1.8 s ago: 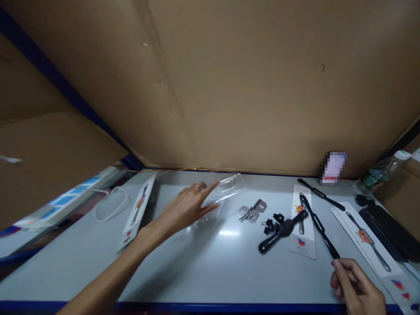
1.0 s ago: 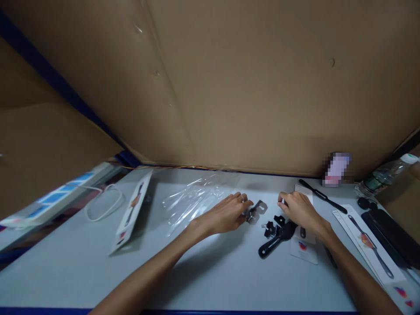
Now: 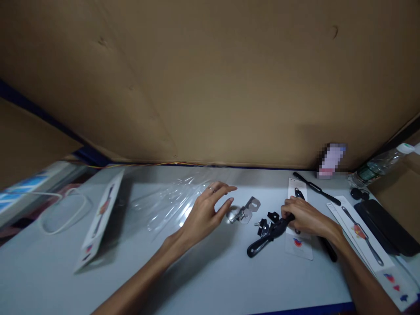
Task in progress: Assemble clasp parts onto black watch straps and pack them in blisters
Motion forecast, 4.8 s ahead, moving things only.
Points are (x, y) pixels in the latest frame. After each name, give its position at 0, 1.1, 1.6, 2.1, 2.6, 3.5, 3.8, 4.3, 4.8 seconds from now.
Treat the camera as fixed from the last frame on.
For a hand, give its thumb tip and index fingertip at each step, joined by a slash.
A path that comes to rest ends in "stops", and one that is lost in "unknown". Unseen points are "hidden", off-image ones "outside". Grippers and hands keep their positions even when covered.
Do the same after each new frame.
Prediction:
black strap-shaped tool body: (278, 229) (224, 192) (229, 201) (234, 208) (236, 212) (237, 214) (233, 210) (232, 209) (236, 214)
slotted metal plate: (253, 205) (253, 205) (255, 199) (259, 203) (248, 210) (235, 211) (231, 208) (229, 206) (233, 212)
black clasp cap: (262, 227) (262, 227) (262, 227) (262, 227) (262, 227) (262, 227) (262, 227) (264, 227) (270, 214)
left hand: (232, 198)/(238, 192) (233, 195)/(225, 202) (234, 205)/(229, 210) (232, 204)/(235, 217) (234, 206)/(237, 220) (238, 210)/(239, 220) (235, 207)/(234, 220) (232, 205)/(231, 217) (236, 211)/(236, 221)
right hand: (295, 221)/(287, 223) (274, 196)/(272, 193) (255, 207)/(255, 197) (257, 207)/(261, 210) (249, 210)/(257, 217) (274, 191)/(274, 199) (272, 213)/(268, 215) (266, 231)/(267, 221) (267, 216)/(269, 214)

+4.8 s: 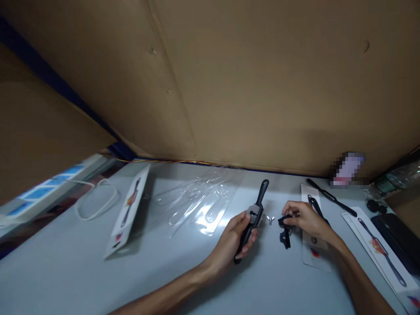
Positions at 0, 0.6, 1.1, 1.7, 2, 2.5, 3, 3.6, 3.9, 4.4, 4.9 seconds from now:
black strap-shaped tool body: (254, 216) (266, 239) (268, 239) (267, 239) (267, 239) (271, 245) (250, 213) (260, 226) (263, 229) (264, 238) (266, 243)
slotted metal plate: (253, 214) (265, 236) (267, 236) hidden hidden hidden hidden hidden hidden hidden hidden
black clasp cap: (285, 220) (274, 225) (274, 215) (267, 236) (266, 237) (269, 242) (249, 211) (259, 223) (260, 226) hidden hidden
small silver screw: (270, 220) (270, 220) (270, 220) (270, 220) (270, 220) (270, 220) (270, 220) (282, 210) (266, 218) (256, 231) hidden
left hand: (256, 213)/(254, 224) (269, 231)/(269, 237) (269, 230)/(269, 240) (268, 229)/(270, 240) (268, 228)/(270, 239) (273, 244)/(268, 249) (258, 214)/(253, 220) (265, 225)/(260, 230) (267, 227)/(265, 231) (270, 234)/(270, 234) (272, 240)/(273, 236)
right hand: (283, 221)/(285, 219) (277, 221)/(275, 221) (277, 220)/(269, 207) (269, 229)/(268, 233) (268, 227)/(268, 233) (294, 198)/(293, 204) (278, 213)/(277, 212) (284, 209)/(281, 207) (274, 216)/(272, 221) (265, 226)/(264, 236) (266, 231)/(265, 241)

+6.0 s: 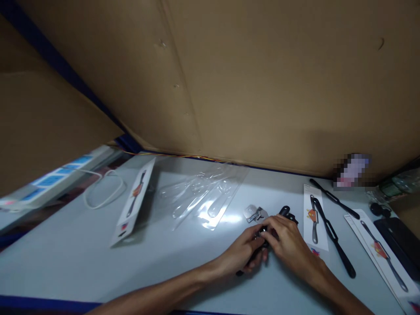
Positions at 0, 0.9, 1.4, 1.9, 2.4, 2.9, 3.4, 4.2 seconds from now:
right hand: (265, 231)/(261, 234) (267, 230)/(261, 231) (268, 235)/(264, 236) (269, 224)/(274, 239) (267, 228)/(260, 228) (271, 224)/(267, 232) (264, 233)/(267, 246) (265, 227)/(268, 240)

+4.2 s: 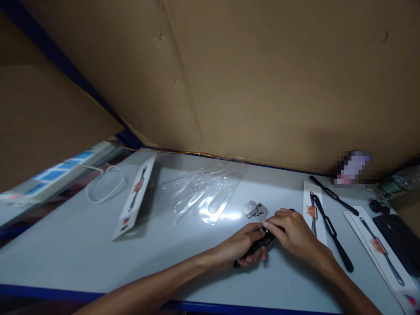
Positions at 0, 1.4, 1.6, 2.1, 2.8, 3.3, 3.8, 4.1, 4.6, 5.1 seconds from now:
black strap-shaped tool body: (265, 236) (265, 236) (265, 235) (266, 235) (266, 229) (267, 220) (266, 215) (255, 202) (255, 198) (291, 185)
black clasp cap: hidden hidden hidden (265, 230) hidden hidden hidden (254, 200) (251, 201) (290, 186)
left hand: (270, 230)/(273, 234) (268, 237)/(273, 223) (268, 236)/(272, 222) (266, 237)/(272, 223) (273, 232)/(273, 231) (265, 230)/(272, 215) (266, 223)/(270, 207) (260, 207)/(260, 203) (263, 206)/(257, 197) (257, 197)/(262, 197)
right hand: (265, 223)/(267, 236) (265, 221)/(267, 234) (266, 222)/(269, 236) (267, 221)/(268, 228) (267, 224)/(269, 230) (268, 220)/(266, 232) (268, 212)/(268, 228) (261, 215)/(264, 227) (252, 223)/(255, 226) (295, 192)/(302, 203)

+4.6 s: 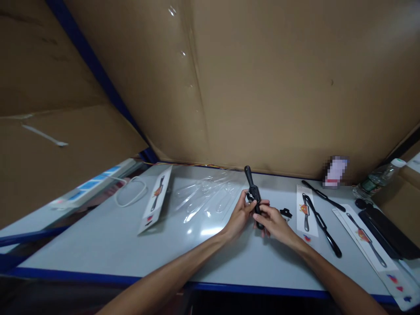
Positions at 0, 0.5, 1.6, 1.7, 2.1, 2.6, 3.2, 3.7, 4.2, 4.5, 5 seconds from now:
black strap-shaped tool body: (254, 194) (284, 186) (284, 193) (283, 193) (283, 193) (286, 191) (270, 222) (268, 225) (267, 227) (261, 223) (253, 207)
black clasp cap: (251, 197) (284, 187) (283, 194) (283, 193) (283, 193) (285, 192) hidden hidden hidden hidden hidden
clear plastic blister: (197, 191) (197, 191) (197, 191) (197, 191) (195, 188) (216, 180) (251, 237) (253, 236) (254, 237) (254, 232) (248, 215)
left hand: (260, 199)/(256, 195) (255, 192)/(259, 195) (241, 190)/(247, 187) (232, 183)/(236, 179) (211, 191)/(204, 173) (208, 163)/(218, 163) (260, 201)/(270, 221) (259, 203)/(269, 221) (260, 204)/(269, 224) (261, 201)/(271, 216) (249, 192)/(260, 197)
right hand: (252, 214)/(255, 219) (287, 192)/(294, 201) (289, 202)/(291, 202) (289, 201)/(290, 202) (289, 202)/(290, 202) (290, 197)/(292, 201) (280, 202)/(284, 213) (276, 201)/(279, 208) (286, 215)/(275, 209) (284, 197)/(280, 195) (331, 193)/(329, 194)

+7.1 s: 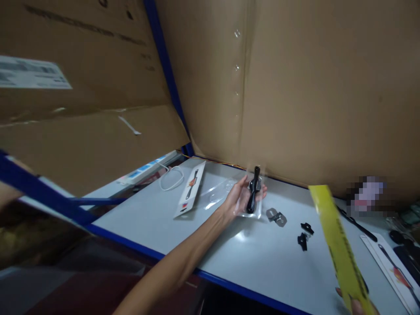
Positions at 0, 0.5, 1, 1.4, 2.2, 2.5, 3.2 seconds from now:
black strap-shaped tool body: (254, 187) (283, 238) (287, 263) (287, 265) (276, 268) (276, 265) (269, 272)
clear plastic blister: (253, 194) (273, 247) (279, 261) (284, 261) (271, 265) (270, 264) (266, 268)
printed backing card: hidden (390, 264) (384, 262) (379, 260) (333, 251) (328, 247) (322, 249)
left hand: (249, 177)/(259, 177) (284, 213)/(295, 231) (291, 235)/(300, 260) (290, 237)/(298, 261) (293, 239)/(303, 271) (293, 243)/(304, 273) (294, 253)/(304, 266)

